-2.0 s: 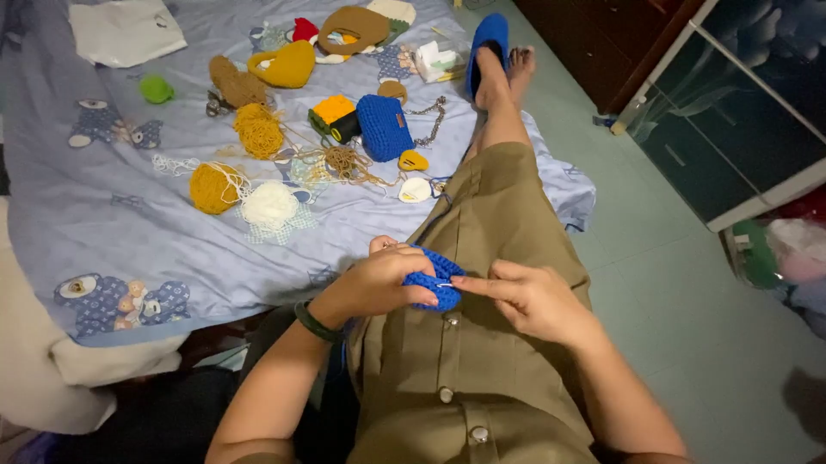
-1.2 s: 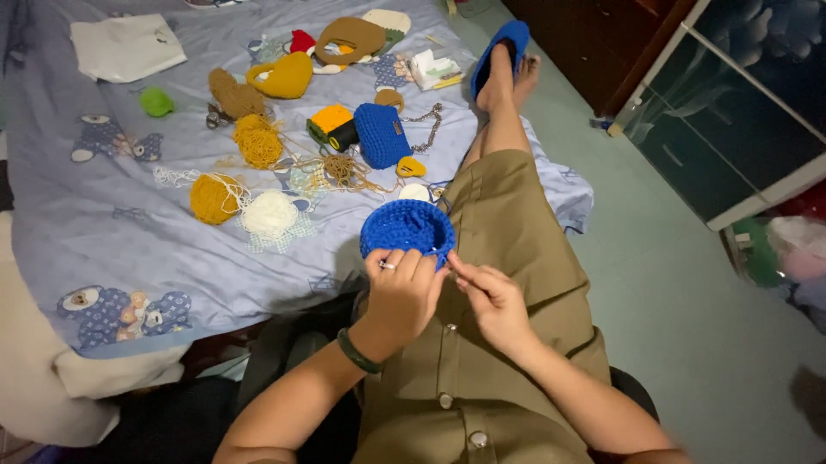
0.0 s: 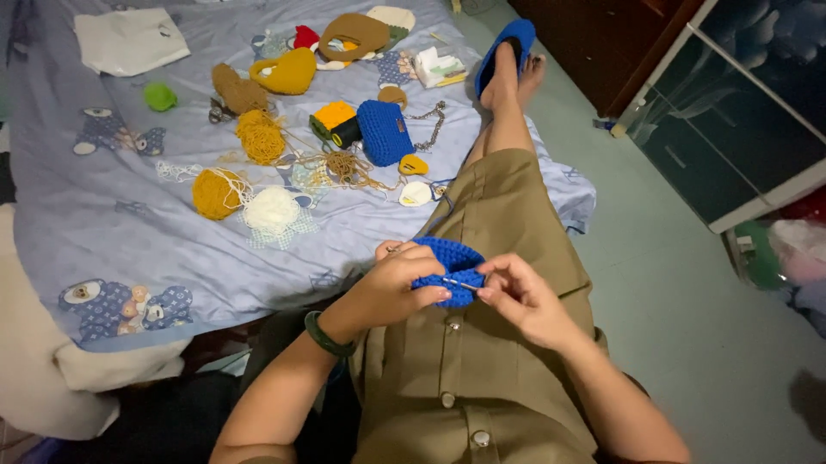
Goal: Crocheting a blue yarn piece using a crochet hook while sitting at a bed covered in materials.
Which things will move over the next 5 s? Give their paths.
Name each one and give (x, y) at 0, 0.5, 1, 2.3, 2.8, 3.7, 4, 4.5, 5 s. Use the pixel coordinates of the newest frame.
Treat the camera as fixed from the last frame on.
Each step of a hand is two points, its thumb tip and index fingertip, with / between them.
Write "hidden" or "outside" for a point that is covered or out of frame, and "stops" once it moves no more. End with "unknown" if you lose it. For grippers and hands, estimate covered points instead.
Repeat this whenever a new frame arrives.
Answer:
blue crochet piece in progress: (448, 271) (446, 288) (460, 250) (448, 337) (465, 330) (444, 292) (416, 249) (454, 273) (449, 252)
metal crochet hook with pink handle: (478, 289) (472, 285) (485, 279) (506, 310) (486, 309) (484, 299) (469, 278) (479, 279) (482, 285)
left hand: (447, 296)/(444, 285) (447, 299)/(443, 284) (462, 280)/(456, 239) (461, 340)/(453, 318) (477, 325)/(438, 319) (452, 315)/(435, 301) (451, 283)/(430, 273) (458, 293)/(445, 278) (463, 288)/(445, 271)
right hand: (486, 295)/(480, 269) (479, 289)/(457, 268) (493, 280)/(476, 261) (511, 295)/(514, 314) (493, 313)/(468, 302) (511, 298)/(473, 296) (491, 292)/(462, 277) (501, 287)/(476, 270) (482, 286)/(474, 280)

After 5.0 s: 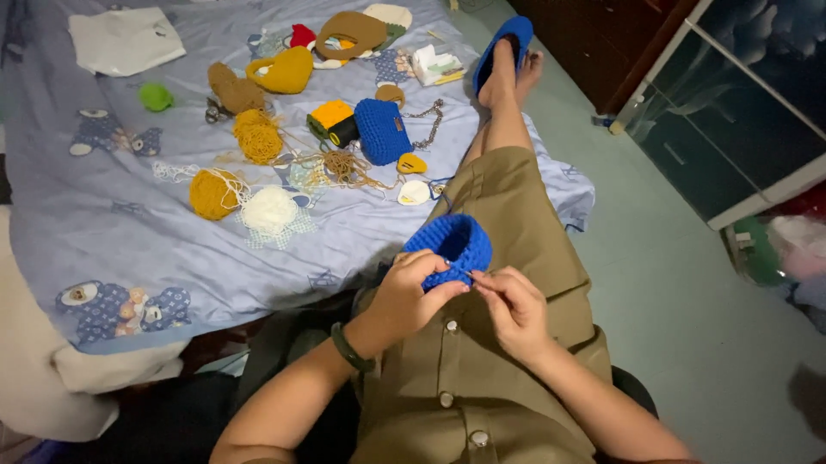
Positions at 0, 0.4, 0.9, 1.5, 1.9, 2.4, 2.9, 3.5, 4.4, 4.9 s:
blue crochet piece in progress: (449, 251) (449, 292) (463, 301) (463, 287) (458, 316) (449, 340) (465, 322) (452, 318) (452, 269) (444, 267)
metal crochet hook with pink handle: (483, 284) (494, 299) (484, 299) (489, 302) (497, 298) (515, 317) (483, 302) (488, 310) (477, 282) (498, 303)
left hand: (463, 287)/(445, 270) (451, 317)/(446, 308) (461, 314)/(458, 300) (491, 314)/(473, 284) (469, 314)/(451, 296) (462, 339)/(454, 319) (476, 321)/(441, 312) (451, 333)/(443, 317) (456, 291)/(442, 275) (454, 307)/(442, 302)
right hand: (482, 285)/(475, 278) (512, 303)/(511, 307) (491, 310)/(473, 292) (492, 308)/(477, 289) (515, 307)/(508, 306) (527, 314)/(525, 324) (493, 309)/(470, 297) (512, 314)/(480, 306) (491, 288)/(470, 269) (523, 311)/(503, 303)

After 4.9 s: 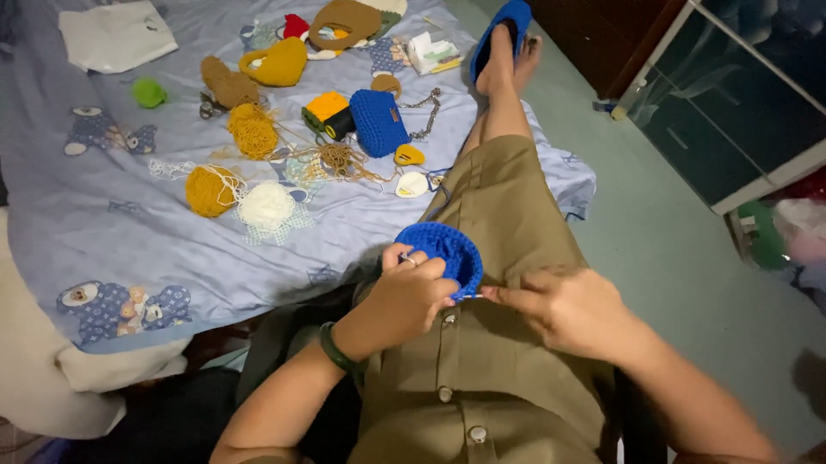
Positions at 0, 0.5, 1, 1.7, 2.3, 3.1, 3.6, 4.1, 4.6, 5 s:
blue crochet piece in progress: (441, 260) (455, 290) (456, 269) (447, 317) (463, 317) (461, 319) (443, 297) (427, 248) (443, 281) (454, 290)
metal crochet hook with pink handle: (496, 296) (482, 288) (495, 283) (496, 294) (489, 300) (492, 301) (490, 299) (463, 267) (489, 285) (494, 301)
left hand: (452, 301)/(440, 296) (455, 302)/(449, 291) (469, 290)/(462, 245) (459, 310)/(444, 295) (464, 305)/(446, 302) (456, 328)/(443, 311) (446, 304)/(437, 302) (454, 276)/(439, 272) (446, 299)/(447, 293) (453, 313)/(446, 305)
right hand: (521, 303)/(500, 296) (490, 296)/(468, 281) (495, 285)/(484, 273) (511, 300)/(511, 303) (492, 303)/(467, 283) (508, 305)/(481, 297) (512, 301)/(475, 296) (467, 276)/(454, 262) (511, 287)/(475, 279) (517, 309)/(481, 299)

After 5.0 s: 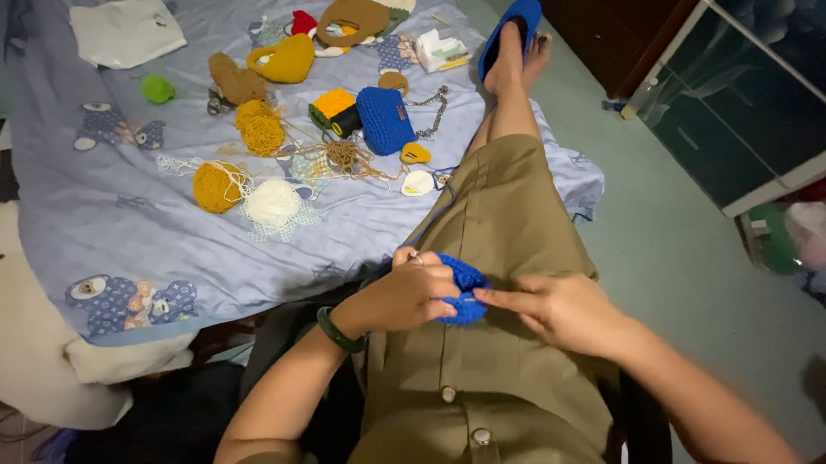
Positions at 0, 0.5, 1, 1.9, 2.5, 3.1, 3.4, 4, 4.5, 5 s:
blue crochet piece in progress: (458, 289) (457, 287) (461, 287) (467, 291) (459, 265) (455, 321) (465, 319) (462, 337) (452, 296) (434, 256)
metal crochet hook with pink handle: (498, 300) (495, 292) (496, 304) (492, 292) (491, 291) (511, 310) (501, 310) (496, 309) (498, 301) (483, 288)
left hand: (456, 311)/(450, 303) (461, 305)/(450, 296) (463, 306)/(458, 298) (474, 305)/(464, 269) (482, 303)/(479, 280) (469, 317)/(453, 309) (478, 314)/(448, 306) (445, 335)/(453, 321) (451, 319)/(442, 307) (456, 291)/(439, 282)
right hand: (521, 309)/(485, 298) (514, 306)/(482, 292) (499, 309)/(477, 291) (493, 300)/(473, 281) (491, 303)/(483, 279) (533, 315)/(528, 321) (508, 307)/(485, 284) (502, 309)/(473, 297) (504, 306)/(479, 296) (502, 303)/(483, 295)

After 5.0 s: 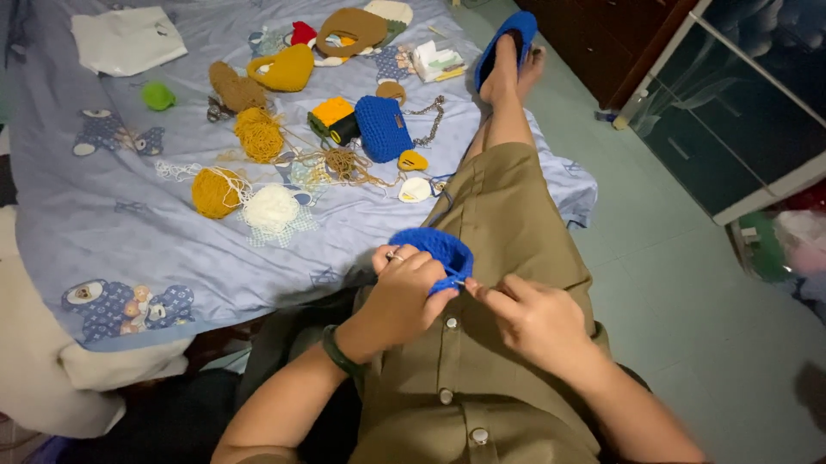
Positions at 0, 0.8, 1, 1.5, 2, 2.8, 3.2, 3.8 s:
blue crochet piece in progress: (434, 260) (447, 278) (453, 272) (455, 269) (459, 253) (460, 317) (465, 329) (461, 328)
metal crochet hook with pink handle: (481, 291) (495, 287) (497, 297) (494, 290) (497, 288) (504, 301) (518, 316) (511, 313)
left hand: (455, 295)/(438, 285) (456, 301)/(453, 284) (461, 300)/(463, 290) (462, 292)/(459, 279) (467, 287)/(471, 253) (470, 317)/(459, 307) (469, 318)/(466, 317) (463, 319)/(459, 313)
right hand: (500, 306)/(482, 298) (501, 290)/(494, 291) (521, 302)/(485, 292) (498, 292)/(478, 267) (496, 287)/(482, 270) (522, 307)/(514, 308) (532, 306)/(522, 326) (528, 307)/(513, 317)

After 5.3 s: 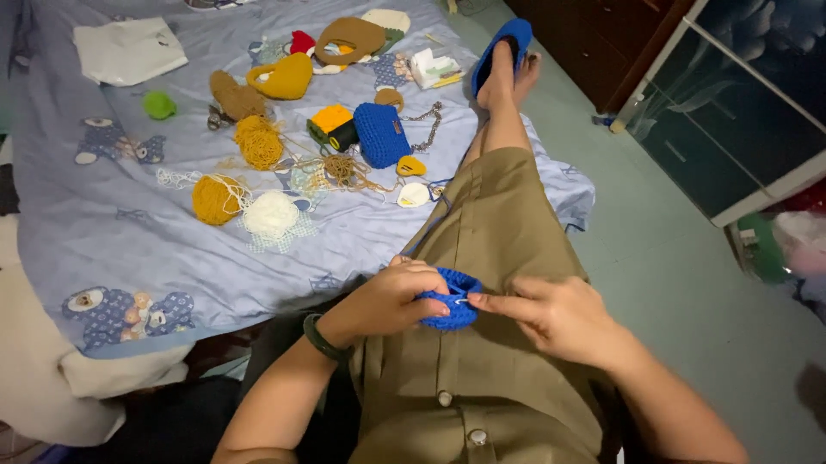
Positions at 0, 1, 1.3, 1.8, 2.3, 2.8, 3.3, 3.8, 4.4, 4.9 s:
blue crochet piece in progress: (447, 299) (459, 299) (470, 298) (468, 280) (465, 280) (457, 309) (451, 334) (466, 327) (451, 300) (437, 253)
metal crochet hook with pink handle: (490, 303) (499, 310) (505, 305) (493, 297) (492, 295) (493, 294) (518, 316) (482, 302) (494, 307) (472, 276)
left hand: (451, 308)/(434, 305) (463, 319)/(457, 314) (465, 306)/(456, 303) (459, 299)/(454, 282) (479, 298)/(469, 259) (466, 306)/(455, 294) (464, 333)/(458, 315) (473, 326)/(460, 310) (455, 317)/(448, 309) (469, 291)/(454, 281)
right hand: (512, 306)/(485, 305) (526, 310)/(496, 308) (523, 310)/(483, 297) (500, 302)/(475, 284) (495, 297)/(479, 278) (509, 303)/(493, 294) (532, 303)/(528, 323) (490, 300)/(466, 293) (518, 315)/(496, 314) (485, 286)/(468, 286)

